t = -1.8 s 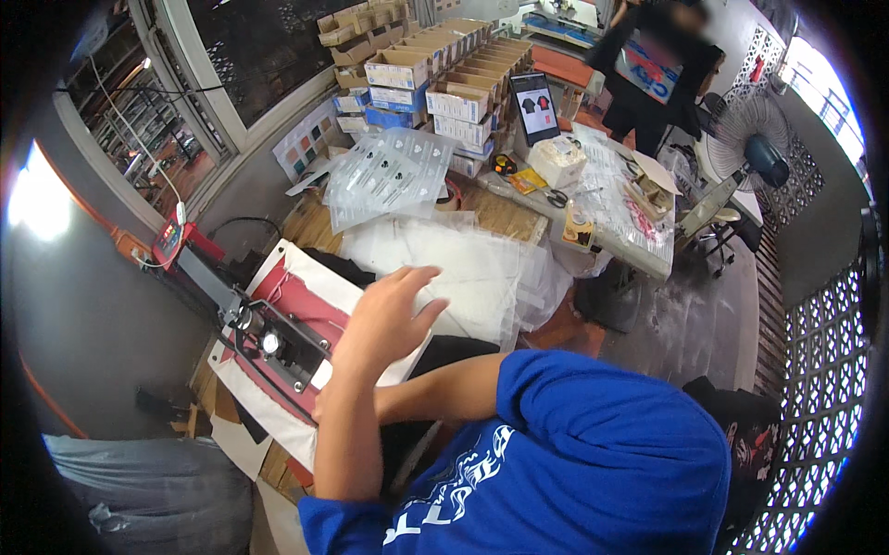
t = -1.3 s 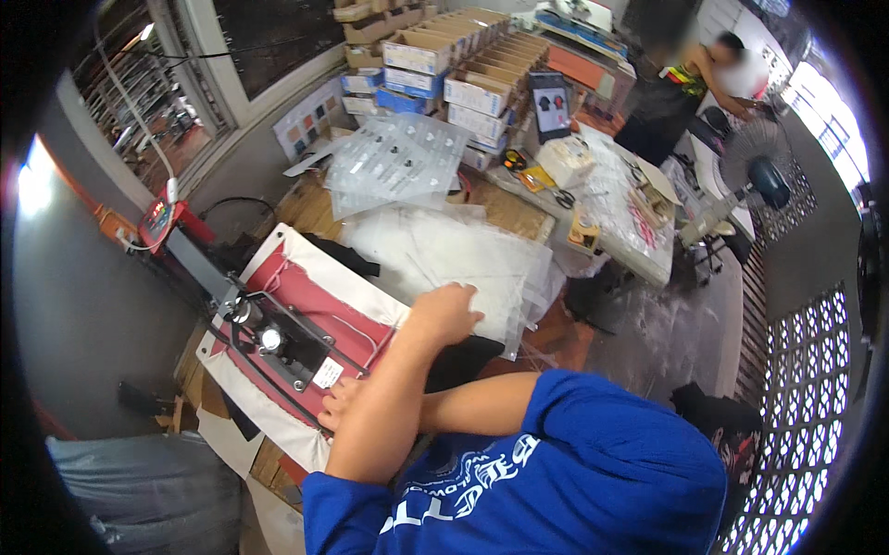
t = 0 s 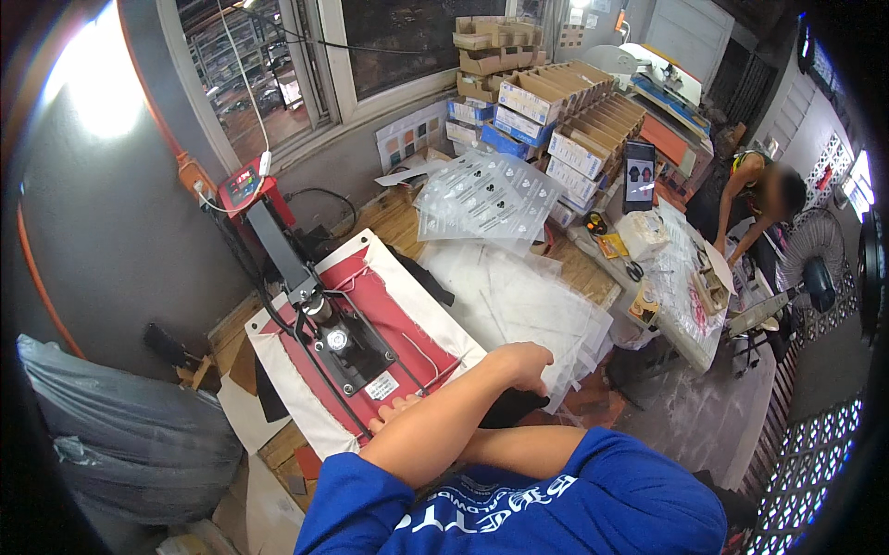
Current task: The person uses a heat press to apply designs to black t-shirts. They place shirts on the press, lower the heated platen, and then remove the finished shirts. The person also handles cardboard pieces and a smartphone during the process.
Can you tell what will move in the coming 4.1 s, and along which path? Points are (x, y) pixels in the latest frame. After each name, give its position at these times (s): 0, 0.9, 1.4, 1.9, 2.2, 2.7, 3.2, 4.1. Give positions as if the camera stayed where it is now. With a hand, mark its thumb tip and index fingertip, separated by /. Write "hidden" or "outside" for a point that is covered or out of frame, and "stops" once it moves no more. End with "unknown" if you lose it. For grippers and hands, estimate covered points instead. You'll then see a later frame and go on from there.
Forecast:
black t-shirt with 86 Division print: (508, 407) (508, 407) (508, 407) (508, 407) (508, 407) (443, 432) (463, 472) outside
left hand: (545, 386)/(542, 364) (558, 394)/(547, 378) (553, 389)/(540, 375) (601, 355)/(602, 332) (300, 435)/(304, 430) (386, 482)/(387, 469) (324, 531)/(321, 512) (756, 491)/(755, 484)
right hand: (385, 445)/(380, 424) (380, 456)/(380, 424) (385, 453)/(382, 426) (394, 454)/(387, 418) (538, 383)/(541, 372) (529, 397)/(531, 376) (567, 399)/(562, 385) unknown

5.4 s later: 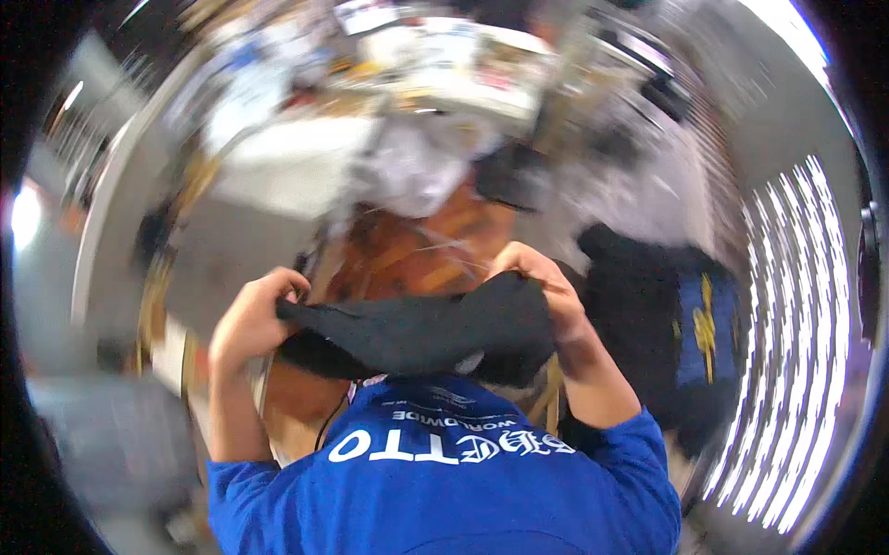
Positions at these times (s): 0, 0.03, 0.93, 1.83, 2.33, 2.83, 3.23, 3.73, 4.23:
black t-shirt with Neko Jira print: (417, 333) (399, 326) (181, 333) (241, 276) (258, 274) (211, 273) stops
translucent transfer film: hidden hidden hidden (252, 275) (249, 273) (207, 269) (204, 273) (202, 271) (216, 260)
left hand: (300, 332)/(310, 294) (283, 329)/(290, 308) (173, 445)/(166, 446) (142, 320)/(146, 317) (257, 374)/(272, 366) (242, 346)/(229, 347) (248, 342)/(235, 340) stops
right hand: (506, 326)/(481, 281) (492, 323)/(457, 273) (281, 85)/(280, 100) (198, 154)/(205, 159) (316, 206)/(325, 226) (251, 297)/(238, 297) (242, 310)/(237, 310) (238, 299)/(233, 298) (228, 243)/(229, 243)

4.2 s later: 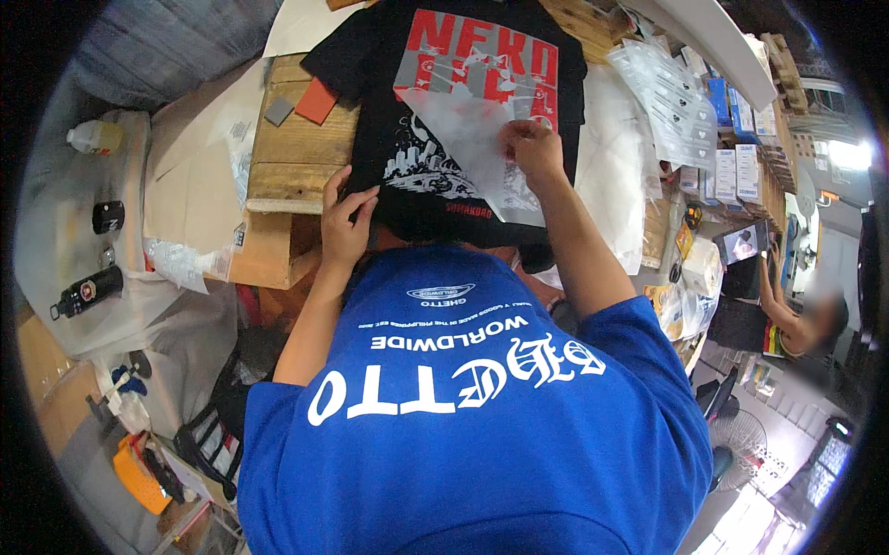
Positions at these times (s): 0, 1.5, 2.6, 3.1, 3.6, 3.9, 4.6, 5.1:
red heat press with white-covered platen: (715, 39) (715, 39) (715, 39) outside (500, 78) (508, 93) (505, 97) (516, 110)
black t-shirt with Neko Jira print: (465, 122) (465, 117) (470, 113) (477, 111) (438, 223) (367, 40) (354, 31) (354, 31)
translucent transfer film: (479, 122) (612, 186) stops
left hand: (374, 200)/(375, 189) (368, 194)/(341, 153) (382, 189)/(360, 141) (389, 192)/(371, 144) (382, 180)/(375, 153) (382, 179)/(377, 156) outside outside
right hand: (504, 132)/(502, 129) (618, 188)/(619, 188) (575, 244)/(576, 226) (687, 10)/outside (513, 224)/(561, 208) (467, 193)/(493, 192) (478, 188)/(483, 169) (479, 196)/(487, 182)

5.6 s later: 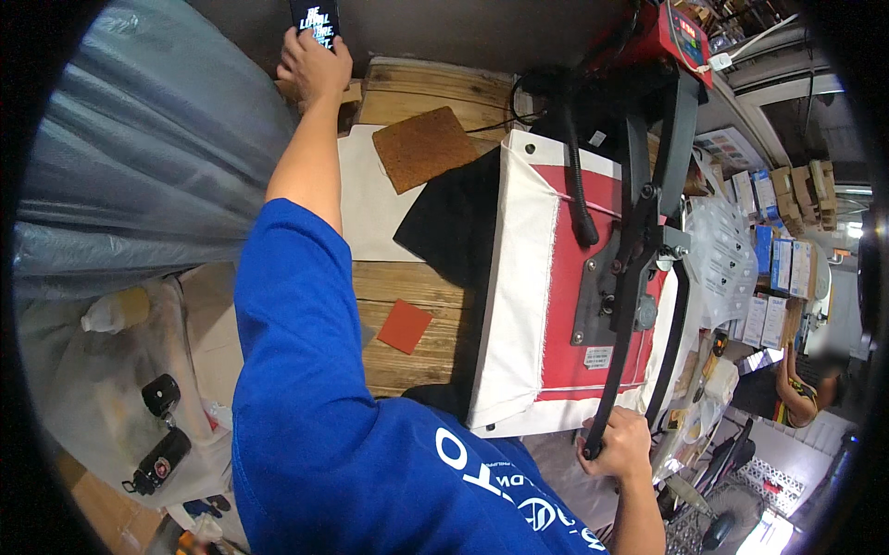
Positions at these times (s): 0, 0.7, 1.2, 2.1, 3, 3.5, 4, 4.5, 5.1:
red heat press with white-covered platen: (594, 284) (593, 282) (589, 283) (590, 292) (581, 256) (596, 269) (597, 270) (604, 279) (625, 293)
black smartphone: (315, 24) (301, 32) (265, 57) hidden hidden hidden hidden hidden hidden
folded cardboard phone stand: (344, 100) (344, 100) (316, 69) (322, 81) stops
left hand: (340, 37)/(308, 28) (352, 82)/(342, 70) (346, 88)/(330, 64) (372, 82)/(371, 74) (636, 451)/(639, 429) (641, 459)/(643, 441) (643, 446)/(648, 426) (642, 447)/(649, 424) (649, 426)/(655, 405)
right hand: (585, 441)/(593, 432) (586, 441)/(593, 430) (584, 444)/(593, 434) (578, 446)/(595, 438) (543, 358)/(549, 366) (538, 373)/(543, 367) (530, 376)/(534, 359) (540, 380)/(541, 356) (557, 386)/(556, 373)

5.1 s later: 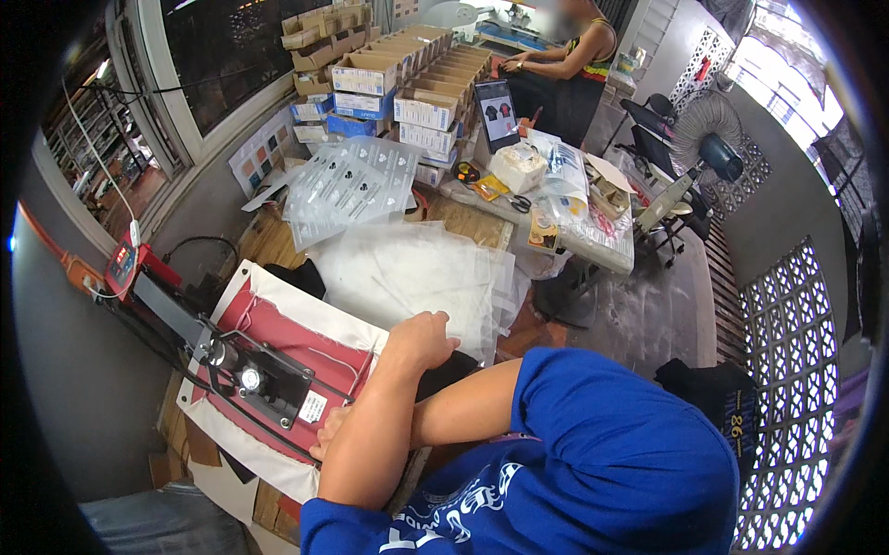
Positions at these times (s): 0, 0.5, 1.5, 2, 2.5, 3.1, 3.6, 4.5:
red heat press with white-covered platen: (272, 377) (269, 374) (211, 327) stops
black t-shirt with Neko Jira print: (444, 375) (444, 375) (379, 420) (389, 441) (704, 411) (753, 436) (730, 432) hidden
left hand: (454, 342)/(438, 325) (445, 312)/(428, 291) (354, 488)/(343, 479) (390, 547)/(387, 530) outside (721, 366)/(712, 351) (602, 461)/(601, 450) (303, 517)/(284, 529)
right hand: (332, 456)/(328, 448) (324, 451)/(315, 441) (452, 375)/(448, 357) (498, 372)/(492, 363) (773, 283)/(770, 264) (737, 507)/(740, 507) (642, 437)/(644, 421) (232, 506)/(232, 501)

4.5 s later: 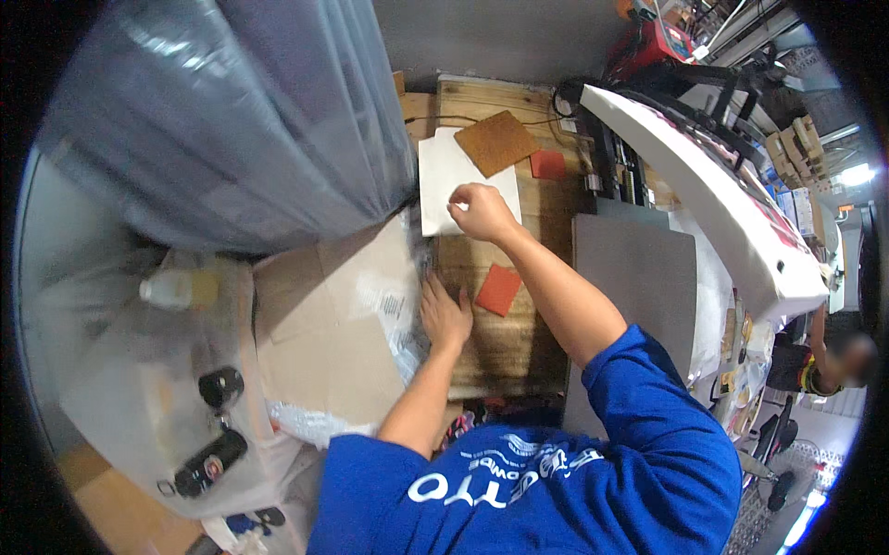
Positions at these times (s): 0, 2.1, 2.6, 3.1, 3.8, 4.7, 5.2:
folded cardboard phone stand: (411, 105) (388, 93) (385, 84) (406, 73) (464, 69) (408, 297) (369, 326)
left hand: (463, 291)/(425, 272) (465, 318)/(426, 301) (463, 316)/(427, 297) (464, 312)/(428, 291) (466, 308)/(430, 286) (393, 311)/(384, 299) (343, 325)/(355, 328)
right hand: (451, 207)/(452, 203) (392, 91)/(389, 91) (380, 81)/(380, 81) (397, 63)/(396, 62) (446, 58)/(444, 53) (438, 238)/(439, 237) (407, 114)/(405, 113)

